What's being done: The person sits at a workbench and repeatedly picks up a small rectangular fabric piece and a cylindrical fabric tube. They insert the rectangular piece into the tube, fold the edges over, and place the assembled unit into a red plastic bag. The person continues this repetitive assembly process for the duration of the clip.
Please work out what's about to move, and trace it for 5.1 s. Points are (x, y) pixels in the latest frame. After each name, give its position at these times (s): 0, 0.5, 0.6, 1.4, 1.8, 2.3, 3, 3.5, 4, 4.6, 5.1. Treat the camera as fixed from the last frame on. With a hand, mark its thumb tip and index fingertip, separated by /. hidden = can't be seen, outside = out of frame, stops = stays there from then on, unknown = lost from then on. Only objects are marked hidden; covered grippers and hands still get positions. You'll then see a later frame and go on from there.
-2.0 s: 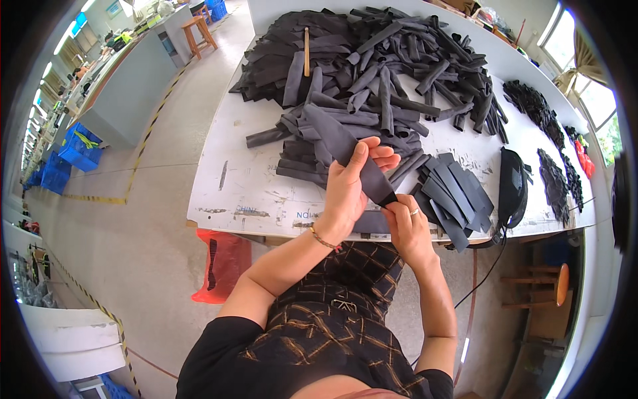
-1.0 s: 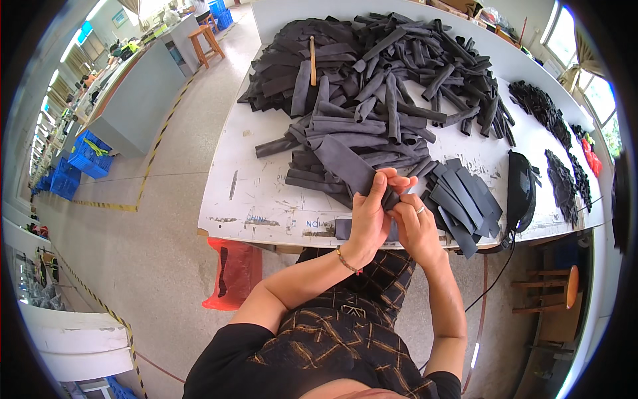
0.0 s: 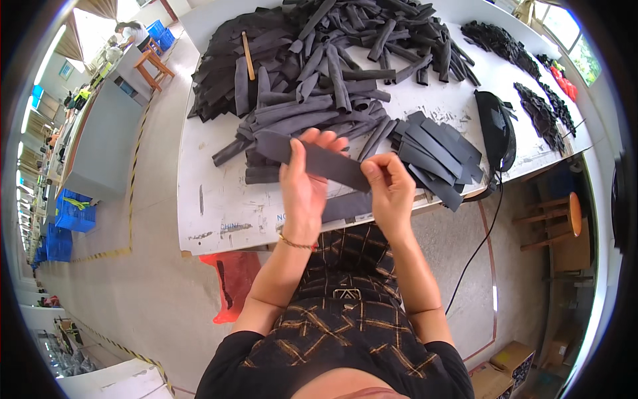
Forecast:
dark grey fabric tube: (314, 160) (341, 174) (341, 177) (354, 208) stops
dark grey fabric tube: (375, 138) (375, 138) (375, 138) (375, 138) (370, 150) (345, 120) (327, 126) (318, 129) (326, 130) (339, 134) (305, 127)
flat black rectangular piece: hidden hidden hidden hidden hidden (421, 141) (364, 176) (394, 166) (397, 164) (406, 159) (379, 167)
left hand: (298, 143)/(310, 133) (299, 156)/(302, 150) (301, 157)/(303, 151) (340, 168)/(339, 166) (366, 142)/(357, 142) (342, 129)/(345, 122) (336, 122)/(337, 121) (327, 121)/(335, 122) (336, 123)/(343, 122) (350, 127)/(355, 124) (361, 133)/(371, 127)
right hand: (365, 162)/(367, 163) (381, 177)/(379, 178) (387, 176)/(383, 179) (410, 185)/(416, 180) (433, 145)/(436, 143) (435, 141)/(433, 136) (375, 148)/(377, 153) (380, 179)/(398, 151) (390, 180)/(398, 148) (402, 168)/(403, 147) (374, 178)/(386, 150)

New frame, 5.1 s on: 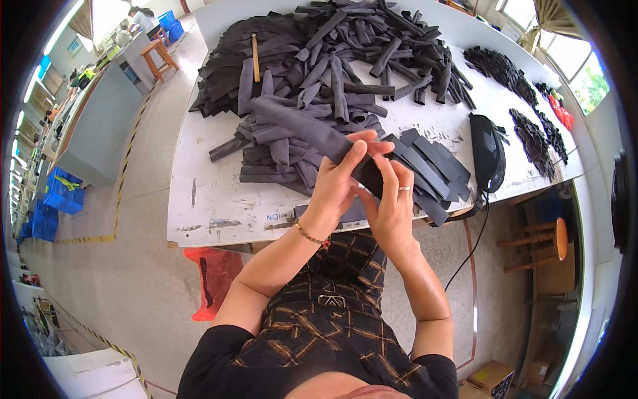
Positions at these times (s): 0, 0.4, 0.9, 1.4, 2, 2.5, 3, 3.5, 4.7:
dark grey fabric tube: (307, 130) (297, 138) (303, 146) (310, 154) (310, 154) (314, 157) (337, 165) (322, 171) (333, 211)
left hand: (358, 142)/(368, 138) (341, 143)/(359, 144) (332, 140)/(349, 139) (337, 147)/(354, 145) (339, 148)/(358, 148) (322, 146)/(347, 140) (300, 146)/(312, 141) (318, 150)/(335, 144) (308, 206)/(302, 198)
right hand: (365, 187)/(379, 160) (363, 194)/(371, 180) (366, 198)/(371, 186) (370, 189)/(372, 183) (361, 185)/(364, 180) (372, 177)/(372, 175) (381, 177)/(377, 178) (364, 184)/(368, 190) (381, 199)/(387, 200)

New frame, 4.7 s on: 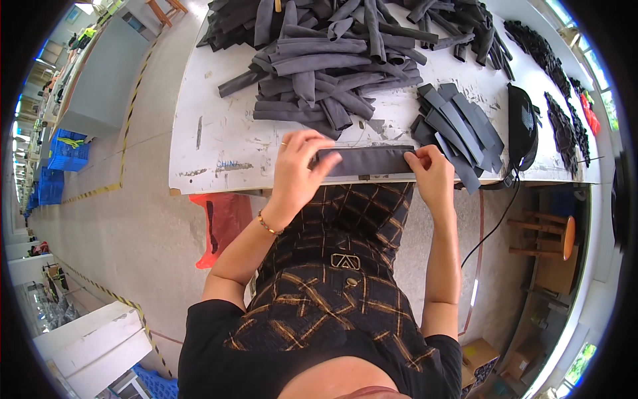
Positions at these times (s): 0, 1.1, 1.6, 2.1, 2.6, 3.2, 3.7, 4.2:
dark grey fabric tube: (365, 160) (383, 160) stops
dark grey fabric tube: hidden (318, 38) (316, 42) (360, 60) (364, 66) (342, 77) (327, 70) (342, 83)
flat black rectangular piece: hidden (456, 121) (452, 117) (425, 128) (417, 112) (402, 130) (392, 124) (403, 124)
left hand: (333, 150)/(327, 140) (319, 29)/(316, 26) (307, 32)/(335, 40) (371, 58)/(378, 59) (382, 73)/(382, 65) (395, 85)/(409, 85) (375, 79)/(390, 78) (387, 87)/(402, 88)
right hand: (413, 153)/(419, 154) (468, 132)/(470, 131) (473, 133)/(469, 121) (416, 145)/(433, 121) (431, 134)/(432, 112) (397, 140)/(409, 115) (399, 142)/(403, 128) (400, 135)/(404, 130)

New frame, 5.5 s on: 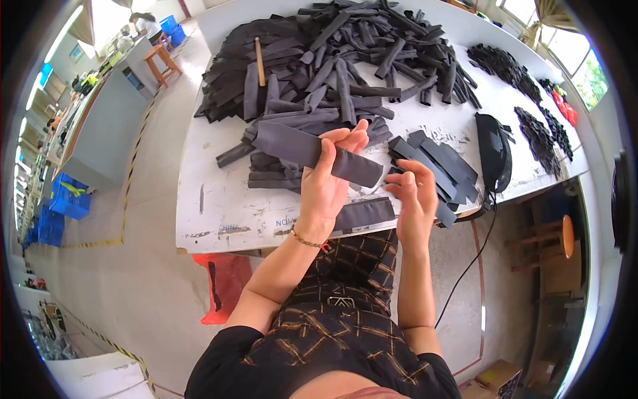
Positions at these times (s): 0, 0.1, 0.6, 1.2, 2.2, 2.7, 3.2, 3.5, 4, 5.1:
dark grey fabric tube: (319, 153) (336, 159) (350, 165) (340, 218) (348, 219) stops
dark grey fabric tube: hidden hidden hidden hidden (285, 117) (307, 102) (319, 126) (323, 132) (327, 133) (314, 159)
flat black rectangular piece: hidden hidden hidden hidden (412, 153) (422, 155) (383, 178) (382, 167) (376, 160) (358, 188)
left hand: (327, 141)/(351, 132) (332, 147)/(355, 137) (310, 147)/(320, 140) (312, 211)/(307, 207) (292, 115)/(285, 113) (298, 114)/(302, 106) (324, 121)/(333, 121) (333, 127)/(340, 128) (344, 133)/(349, 134) (347, 154)/(361, 154)
right hand: (394, 175)/(394, 174) (388, 169)/(385, 170) (389, 176)/(387, 174) (387, 203)/(394, 196) (427, 176)/(427, 173) (419, 169)/(426, 157) (383, 192)/(387, 166) (378, 179)/(378, 155) (382, 174)/(381, 149) (361, 192)/(361, 178)

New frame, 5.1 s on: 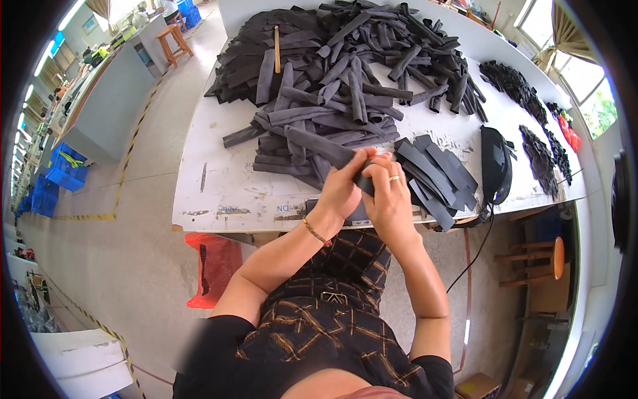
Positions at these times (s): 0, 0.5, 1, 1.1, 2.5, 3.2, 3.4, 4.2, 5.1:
dark grey fabric tube: (327, 149) (307, 136) (325, 145) (324, 142) (358, 137) (367, 156) (352, 163) (349, 163) (344, 208)
flat black rectangular piece: (367, 182) (367, 172) (381, 174) (385, 173) hidden hidden hidden hidden hidden
left hand: (360, 148)/(373, 149) (353, 140)/(369, 139) (340, 127)/(357, 121) (344, 132)/(363, 125) (332, 126)/(358, 112) (317, 132)/(329, 130) (288, 127)/(305, 131) (319, 125)/(329, 128) (318, 205)/(316, 192)
right hand: (369, 187)/(372, 172) (368, 186)/(375, 177) (379, 184)/(384, 177) (381, 183)/(386, 176) (389, 169)/(389, 168) (396, 183)/(401, 187) (395, 183)/(396, 189) (393, 184)/(395, 193) (384, 200)/(391, 200)

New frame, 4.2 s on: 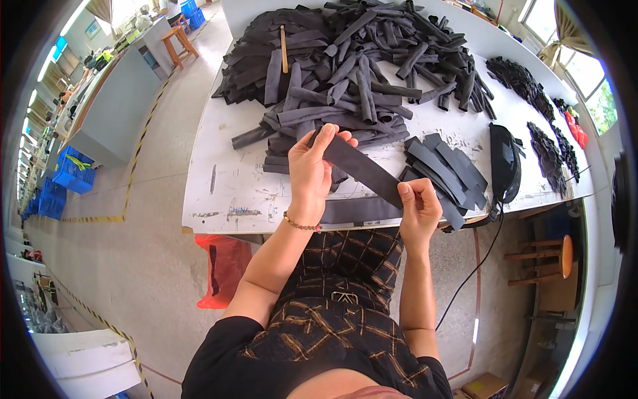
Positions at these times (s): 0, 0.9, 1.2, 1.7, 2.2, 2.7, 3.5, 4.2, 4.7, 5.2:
dark grey fabric tube: (361, 168) (355, 210) (353, 208) (362, 208) stops
dark grey fabric tube: hidden (307, 139) (307, 139) (307, 142) (288, 132) (327, 118) (343, 143) (334, 134) (328, 130) (343, 130)
flat black rectangular piece: hidden hidden hidden (440, 177) (428, 155) (414, 160) (378, 172) (370, 159) (402, 173) (408, 174)
left hand: (328, 127)/(337, 129) (328, 206)/(326, 193) (339, 220)/(343, 202) (312, 128)/(294, 125) (285, 128)/(288, 124) (314, 127)/(316, 123) (332, 139)/(333, 129) (341, 139)/(347, 136) (330, 126)/(339, 127) (349, 127)/(355, 123)
right hand: (402, 184)/(404, 193) (394, 199)/(401, 199) (393, 201)/(394, 195) (439, 172)/(443, 167) (436, 165)/(435, 160) (404, 174)/(422, 162) (357, 173)/(367, 162) (370, 168)/(380, 146) (392, 189)/(408, 157) (404, 193)/(417, 175)

